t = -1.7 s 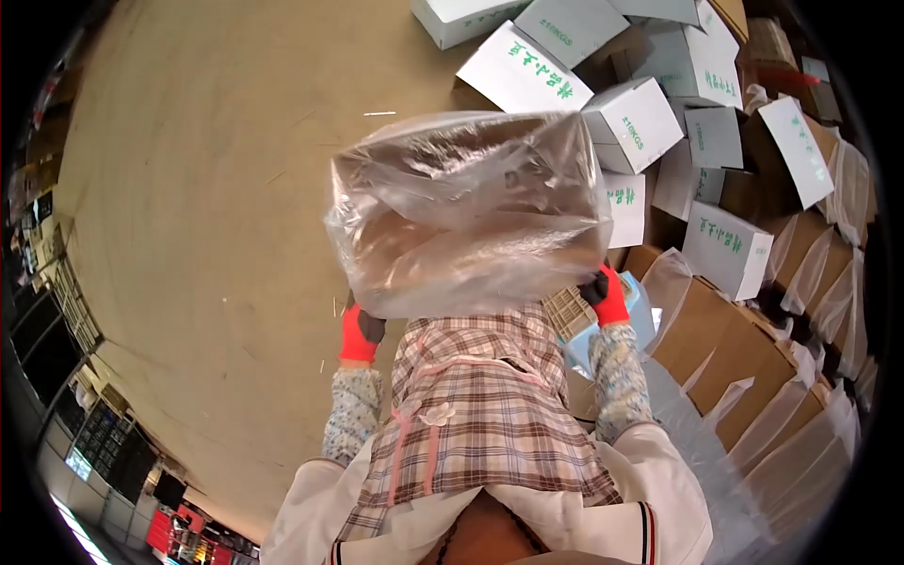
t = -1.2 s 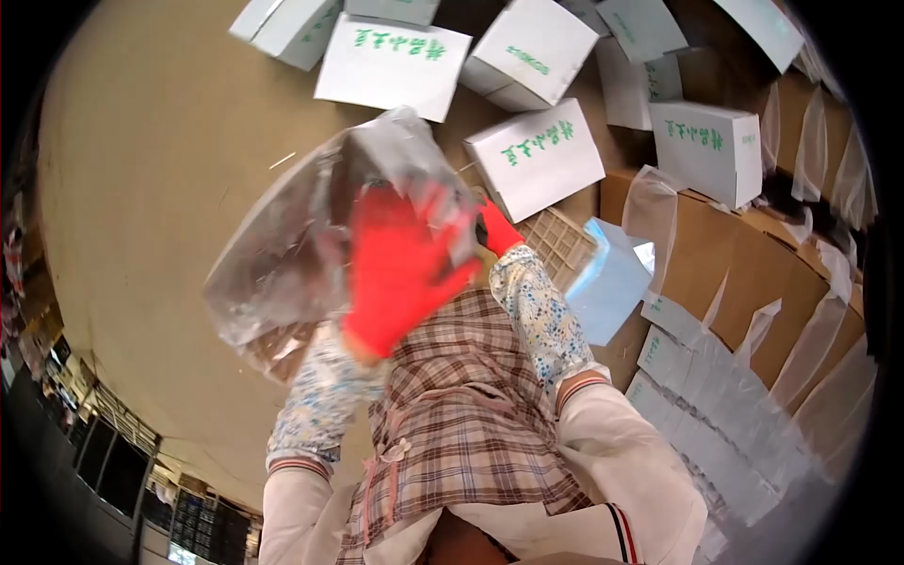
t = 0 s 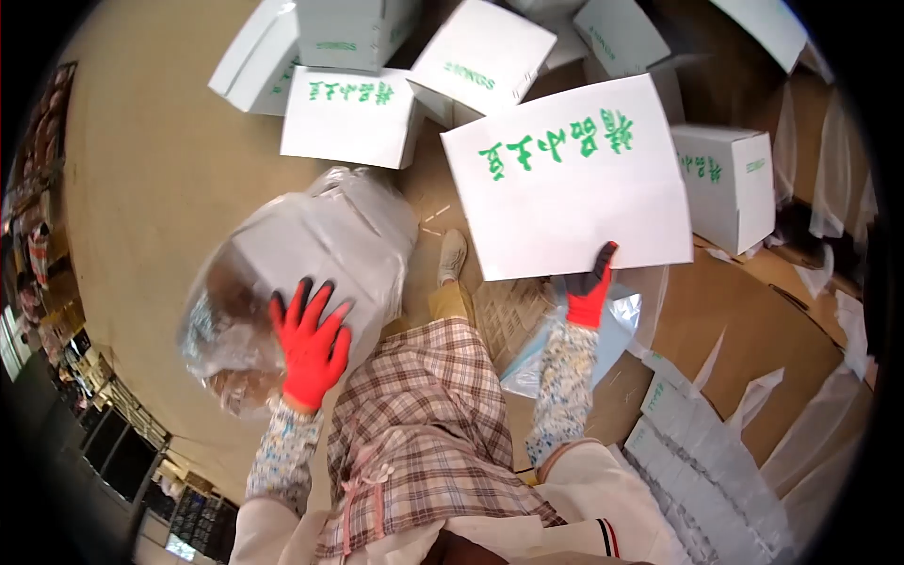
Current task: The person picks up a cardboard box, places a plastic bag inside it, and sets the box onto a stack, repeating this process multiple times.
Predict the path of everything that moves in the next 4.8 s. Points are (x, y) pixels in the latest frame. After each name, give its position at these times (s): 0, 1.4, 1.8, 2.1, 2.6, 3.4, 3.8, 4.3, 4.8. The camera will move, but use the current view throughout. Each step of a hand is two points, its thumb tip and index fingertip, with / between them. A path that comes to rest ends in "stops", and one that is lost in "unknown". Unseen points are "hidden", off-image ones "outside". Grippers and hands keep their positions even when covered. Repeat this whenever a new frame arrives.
white cardboard box with green print: (568, 181) (180, 448) (189, 408) (192, 362) (209, 368) (209, 368) (209, 368) (205, 382) (207, 359)
clear plastic bag: (290, 297) (290, 297) (290, 297) (290, 297) (290, 297) (281, 285) (272, 271) (376, 173) (376, 173)
left hand: (344, 331)/(348, 304) (306, 399)/(297, 386) (297, 422)/(277, 413) (270, 466)/(273, 442) (278, 363)/(269, 345) (264, 353)/(260, 341) (268, 346)/(260, 330) (152, 455)/(136, 428) (148, 428)/(124, 400)
right hand: (606, 250)/(598, 232) (189, 519)/(175, 499) (167, 471)/(159, 460) (226, 457)/(219, 449) (144, 459)/(140, 443) (220, 397)/(223, 396) (195, 379)/(199, 378) (164, 398)/(99, 352) (207, 345)/(182, 292)

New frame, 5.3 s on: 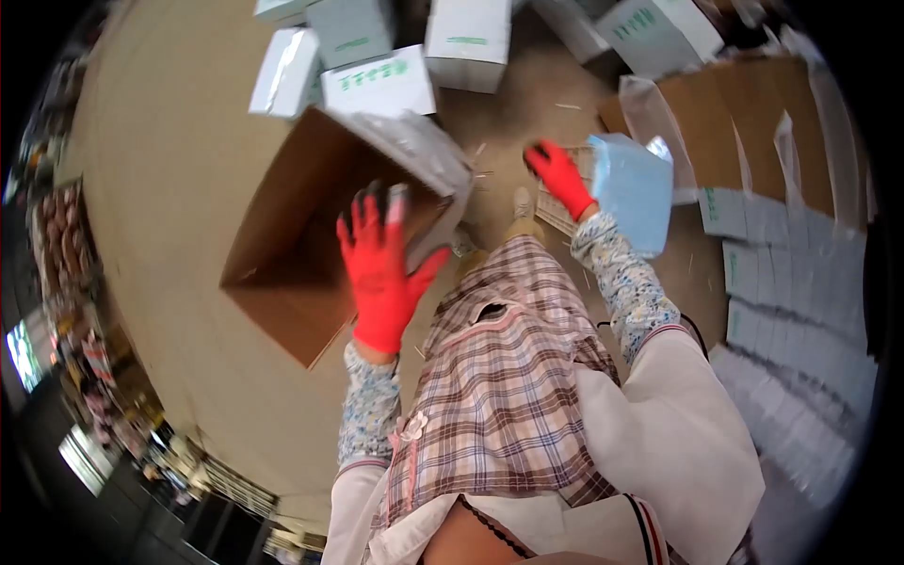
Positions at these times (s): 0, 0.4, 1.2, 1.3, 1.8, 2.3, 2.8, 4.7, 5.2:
clear plastic bag: hidden (624, 190) (623, 126) (585, 127) (409, 201) (330, 205) (299, 299) (565, 111) (233, 230)
left hand: (440, 246)/(403, 195) (443, 194)/(459, 164) (607, 140)/(593, 132) (535, 158)/(521, 145) (405, 282)/(400, 257) (191, 417)/(195, 402) (192, 319)/(114, 269) (346, 48)/(350, 34) (256, 384)/(249, 377)
right hand: (525, 156)/(530, 154) (607, 189)/(613, 194) (642, 186)/(636, 173) (668, 128)/(657, 134) (493, 186)/(467, 168) outside (324, 314)/(256, 241) (699, 188)/(701, 184) (447, 139)/(432, 143)

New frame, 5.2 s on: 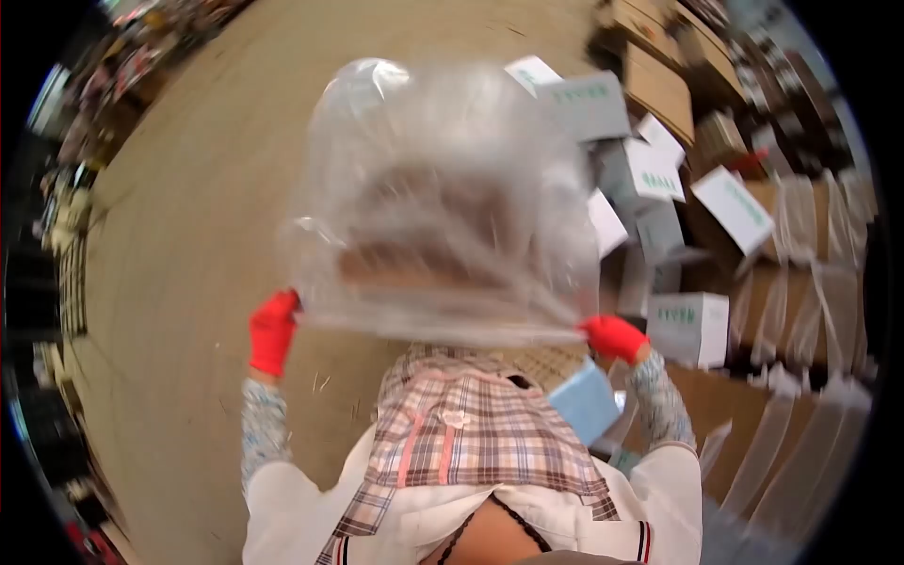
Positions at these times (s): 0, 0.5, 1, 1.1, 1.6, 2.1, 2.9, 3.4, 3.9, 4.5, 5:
white cardboard box with green print: (431, 240) (431, 240) (431, 240) (431, 240) (431, 240) (423, 282) (389, 293) (426, 285) stops
white cardboard box with green print: (605, 223) (605, 223) (605, 223) (605, 223) (605, 223) (605, 223) (619, 234) (550, 202) (411, 192) (440, 205) (472, 220)
clear plastic bag: (445, 205) (442, 267) (458, 225) (460, 228) (442, 248) (517, 257) stops
left hand: (287, 300)/(292, 288) (363, 278)/(367, 249) (333, 216)/(325, 223) (336, 271)/(332, 276) (344, 333)/(353, 320) (323, 221)/(315, 216) (335, 192)/(313, 183) (476, 308)/(480, 284) (474, 331)/(482, 302) (476, 330)/(474, 306) (502, 275)/(509, 233)
right hand: (599, 322)/(590, 315) (500, 221)/(489, 211) (589, 234)/(587, 235) (579, 279)/(576, 279) (552, 269)/(542, 263) (585, 274)/(585, 279) (651, 232)/(648, 238) (637, 343)/(633, 286) (373, 255)/(350, 221) (414, 305)/(399, 278) (602, 340)/(599, 330)

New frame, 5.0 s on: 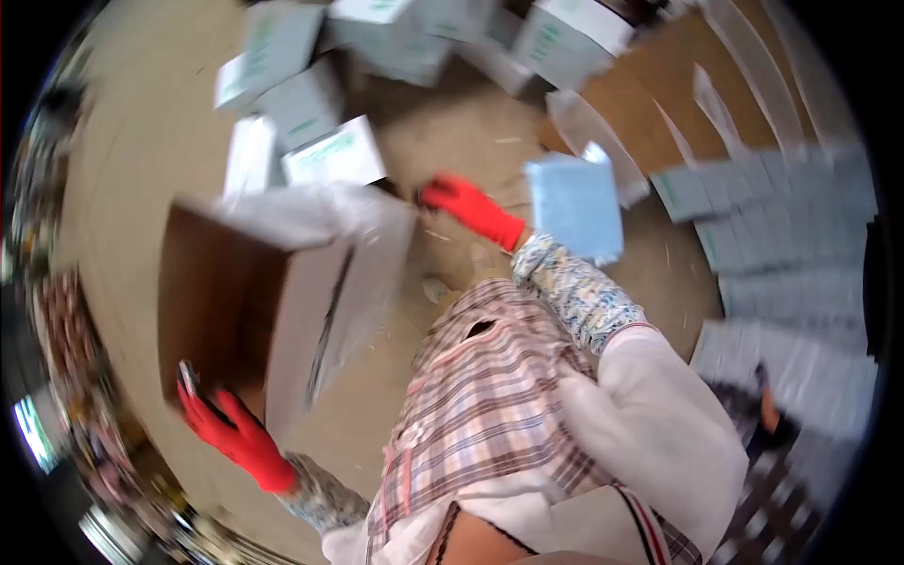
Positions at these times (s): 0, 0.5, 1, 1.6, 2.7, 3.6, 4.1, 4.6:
clear plastic bag: hidden (568, 205) (594, 192) (555, 185) (303, 354) (284, 377) (238, 285) (294, 298)
left hand: (235, 384)/(205, 367) (314, 268)/(285, 239) (539, 225)/(544, 225) (549, 174)/(541, 157) (177, 415)/(140, 387) (255, 482)/(238, 461) (202, 410)/(205, 414) (303, 446)/(293, 437)
right hand: (433, 207)/(428, 199) (562, 210)/(562, 210) (612, 203)/(609, 202) (614, 190)/(610, 181) (389, 138)/(297, 131) (255, 298)/(252, 299) (277, 120)/(283, 117) (394, 170)/(385, 182)

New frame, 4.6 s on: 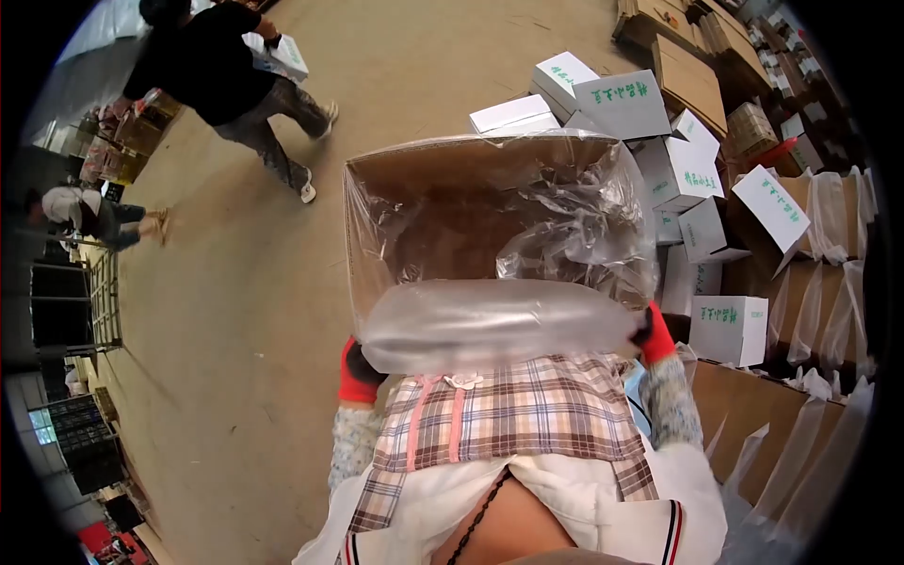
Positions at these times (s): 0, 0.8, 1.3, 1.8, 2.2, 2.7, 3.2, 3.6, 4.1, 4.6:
white cardboard box with green print: (552, 206) (552, 206) (552, 206) (552, 206) (541, 205) (559, 197) (770, 242) (626, 282) (383, 242) (453, 198)
clear plastic bag: (501, 254) (486, 232) (485, 228) (479, 252) stops
left hand: (352, 333)/(351, 316) (362, 303)/(380, 293) (302, 204)/(320, 197) (472, 283)/(460, 249) (435, 286)/(404, 271) (439, 286)/(410, 271) (493, 337)/(483, 302) (534, 344)/(541, 316) (539, 361)/(539, 326) (260, 117)/(273, 74)
right hand: (645, 294)/(630, 289) (607, 261)/(605, 248) (614, 119)/(606, 98) (590, 296)/(590, 307) (551, 241)/(544, 246) (575, 238)/(585, 235) (823, 266)/(832, 242) (707, 483)/(751, 424) (302, 267)/(265, 206) (669, 202)/(718, 104)

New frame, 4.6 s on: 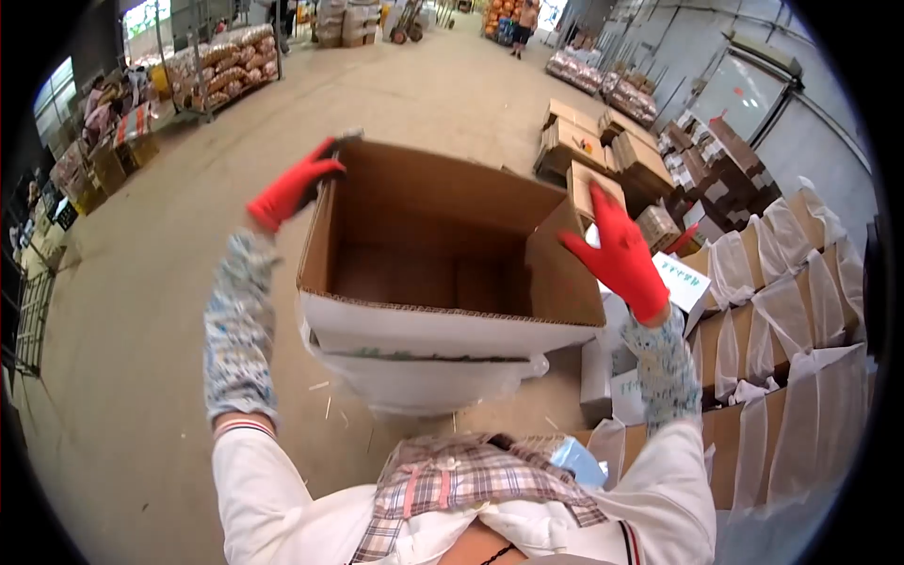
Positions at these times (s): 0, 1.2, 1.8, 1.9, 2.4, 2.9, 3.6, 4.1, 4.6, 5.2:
white cardboard box with green print: (452, 247) (458, 265) (458, 265) (458, 265) (458, 265) (458, 265) (458, 265) hidden hidden hidden
left hand: (338, 167)/(341, 144) (355, 250)/(332, 231) (364, 285)/(340, 246) (368, 347)/(330, 322) outside outside (313, 552)/(320, 547) (391, 435)/(384, 433) (389, 417)/(382, 421) (380, 413)/(373, 416)
right hand: (572, 227)/(589, 179) (565, 466)/(565, 471) (582, 475)/(576, 474) (588, 472)/(586, 472) (527, 466)/(525, 462) (466, 509)/(468, 501) (447, 472)/(450, 463) (331, 381)/(334, 391) (361, 390)/(360, 390) (361, 382)/(358, 384)

